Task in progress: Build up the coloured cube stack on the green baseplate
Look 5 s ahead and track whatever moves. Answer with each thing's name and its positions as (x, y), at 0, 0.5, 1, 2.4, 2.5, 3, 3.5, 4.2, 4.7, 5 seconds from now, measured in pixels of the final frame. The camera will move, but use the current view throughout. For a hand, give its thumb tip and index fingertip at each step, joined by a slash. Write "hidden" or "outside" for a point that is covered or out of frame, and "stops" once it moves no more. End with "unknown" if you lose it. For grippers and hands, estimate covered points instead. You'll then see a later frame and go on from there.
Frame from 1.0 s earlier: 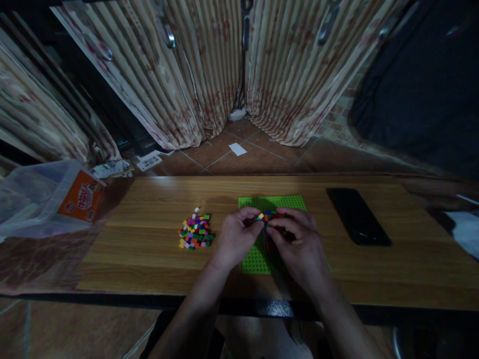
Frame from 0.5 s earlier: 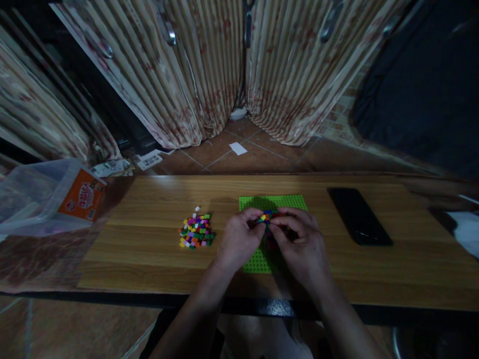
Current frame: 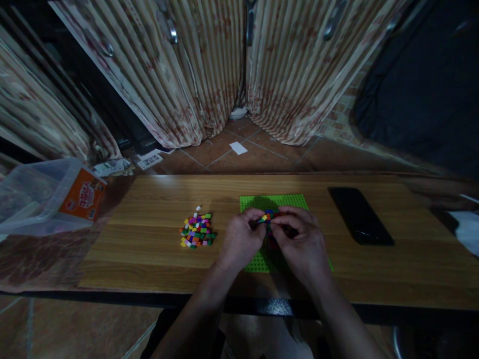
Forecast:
small yellow brick: (264, 217) (264, 217) (274, 218) (276, 218) (276, 219) (285, 220) (274, 228) (274, 227) (274, 226) hidden
left hand: (262, 226)/(268, 216) (262, 223)/(267, 214) (270, 225)/(275, 215) (271, 223)/(280, 222) (271, 222)/(280, 221) (253, 212)/(259, 207) (256, 214)/(262, 211) (258, 217)/(266, 214) (262, 219)/(267, 211) (267, 222)/(272, 212)
right hand: (275, 222)/(271, 225) (275, 224)/(271, 226) (276, 224)/(272, 218) (277, 224)/(272, 221) (277, 223)/(273, 219) (286, 223)/(284, 220) (277, 229)/(274, 228) (278, 228)/(275, 229) (278, 228)/(275, 228) (280, 224)/(277, 218)

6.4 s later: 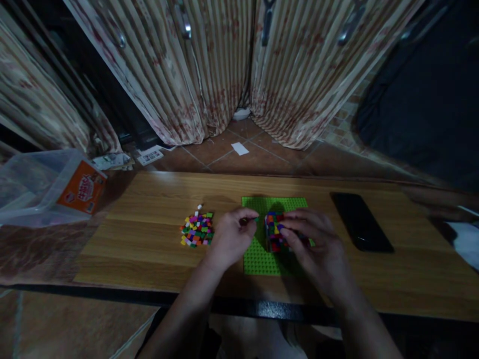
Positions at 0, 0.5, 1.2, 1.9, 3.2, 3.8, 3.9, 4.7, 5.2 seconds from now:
small green brick: hidden hidden hidden hidden (279, 221) (298, 227) (300, 229) (312, 241) (310, 240)
small lilac brick: hidden hidden hidden hidden (273, 222) (263, 217) stops
left hand: (255, 224)/(262, 219) (266, 231)/(272, 237) (268, 232)/(272, 239) (266, 231)/(270, 236) (276, 227)/(278, 217) (264, 220)/(268, 212) stops
right hand: (284, 231)/(280, 226) (277, 235)/(274, 234) (276, 228)/(276, 227) (274, 228)/(274, 231) (281, 225)/(276, 223) (299, 227)/(294, 223) (301, 231)/(297, 227) (314, 243)/(312, 242) (309, 241)/(312, 241)

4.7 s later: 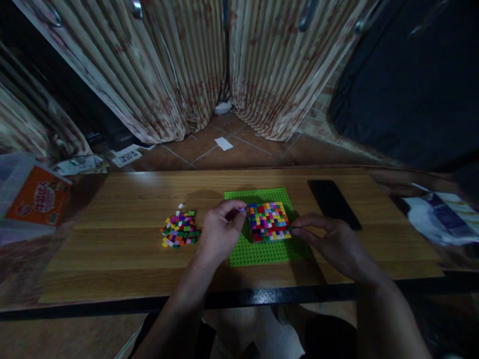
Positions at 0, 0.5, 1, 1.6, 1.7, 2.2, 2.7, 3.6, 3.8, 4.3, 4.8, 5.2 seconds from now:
small lilac brick: (243, 209) (243, 210) (243, 209) (252, 209) (253, 210) (259, 211) (277, 216) (280, 229) (279, 229) (281, 228) stops
left hand: (244, 212)/(248, 209) (245, 213)/(249, 209) (245, 213)/(249, 209) (255, 213)/(256, 209) (256, 213)/(257, 209) (259, 215)/(262, 209) (275, 219)/(276, 210) (271, 224)/(271, 202) (271, 223)/(272, 204) (270, 222)/(272, 204) (274, 222)/(273, 204) (274, 223)/(273, 206)
right hand: (292, 230)/(291, 229) (288, 228)/(291, 228) (286, 229)/(290, 228) (286, 228)/(288, 228) (287, 229)/(288, 227) (288, 215)/(282, 213) (283, 219)/(275, 217) (284, 229)/(282, 229) (286, 226)/(283, 227) (294, 218)/(292, 216) (286, 224)/(286, 226) (287, 222)/(285, 225)

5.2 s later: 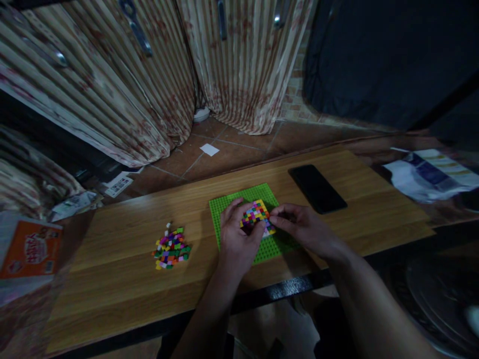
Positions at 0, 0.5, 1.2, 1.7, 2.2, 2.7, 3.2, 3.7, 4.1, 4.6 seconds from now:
small lime green brick: hidden hidden hidden hidden hidden hidden (229, 217) (245, 230) (257, 220) (273, 229)
left hand: (259, 222)/(255, 206) (264, 222)/(257, 207) (267, 223)/(259, 208) (183, 210)/(185, 201) (179, 234)/(187, 227) (198, 219)/(203, 218) (231, 221)/(233, 212) (246, 233)/(248, 214) (244, 224)/(245, 211) (234, 218)/(234, 212)
right hand: (268, 219)/(270, 222) (264, 221)/(267, 219) (264, 219)/(269, 219) (279, 203)/(280, 209) (269, 209)/(271, 212) (273, 204)/(276, 205) (273, 203)/(276, 202) (252, 232)/(239, 220) (262, 223)/(256, 220) (275, 232)/(273, 226)

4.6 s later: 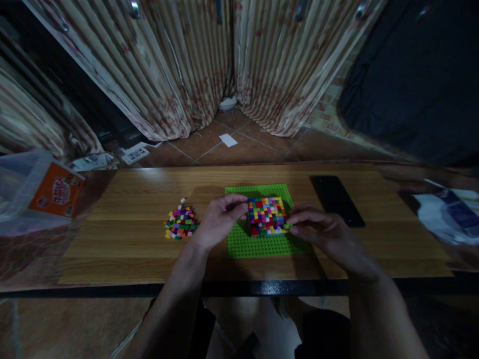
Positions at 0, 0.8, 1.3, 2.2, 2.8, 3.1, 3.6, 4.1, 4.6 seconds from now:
green baseplate with coloured cube stack: (263, 218) (263, 218) (263, 218) (261, 216) (249, 205) stops
small white brick: (183, 200) (183, 200) (183, 200) (183, 200) (183, 200) (195, 202) (219, 204) (252, 207) (262, 215)
left hand: (250, 207)/(250, 202) (249, 209)/(250, 204) (251, 209)/(250, 204) (258, 232)/(248, 198) (254, 219)/(239, 194) (186, 197)/(189, 195) (180, 200)/(185, 200) (255, 208)/(260, 204) (266, 213)/(263, 201)
right hand: (289, 229)/(287, 224) (286, 228)/(287, 227) (285, 226)/(285, 226) (274, 230)/(274, 207) (264, 216)/(269, 199) (273, 211)/(276, 204) (278, 207)/(279, 202) (280, 206)/(280, 202) (264, 217)/(255, 210)

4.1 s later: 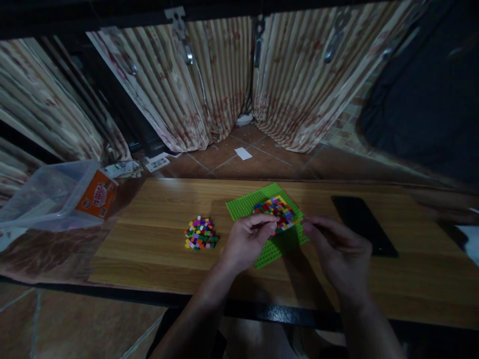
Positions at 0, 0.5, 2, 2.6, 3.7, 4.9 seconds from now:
small white brick: (275, 224) (286, 234) (300, 220) (299, 219) (299, 219) (295, 216)
left hand: (277, 225)/(282, 222) (289, 232)/(285, 219) (264, 212)/(263, 210) (263, 214)/(263, 212) (264, 217)/(259, 207) (263, 214)/(259, 207)
right hand: (304, 226)/(304, 222) (287, 236)/(278, 227) (301, 222)/(299, 221) (295, 219)/(298, 220) (293, 220)/(297, 222) (294, 214)/(295, 218)

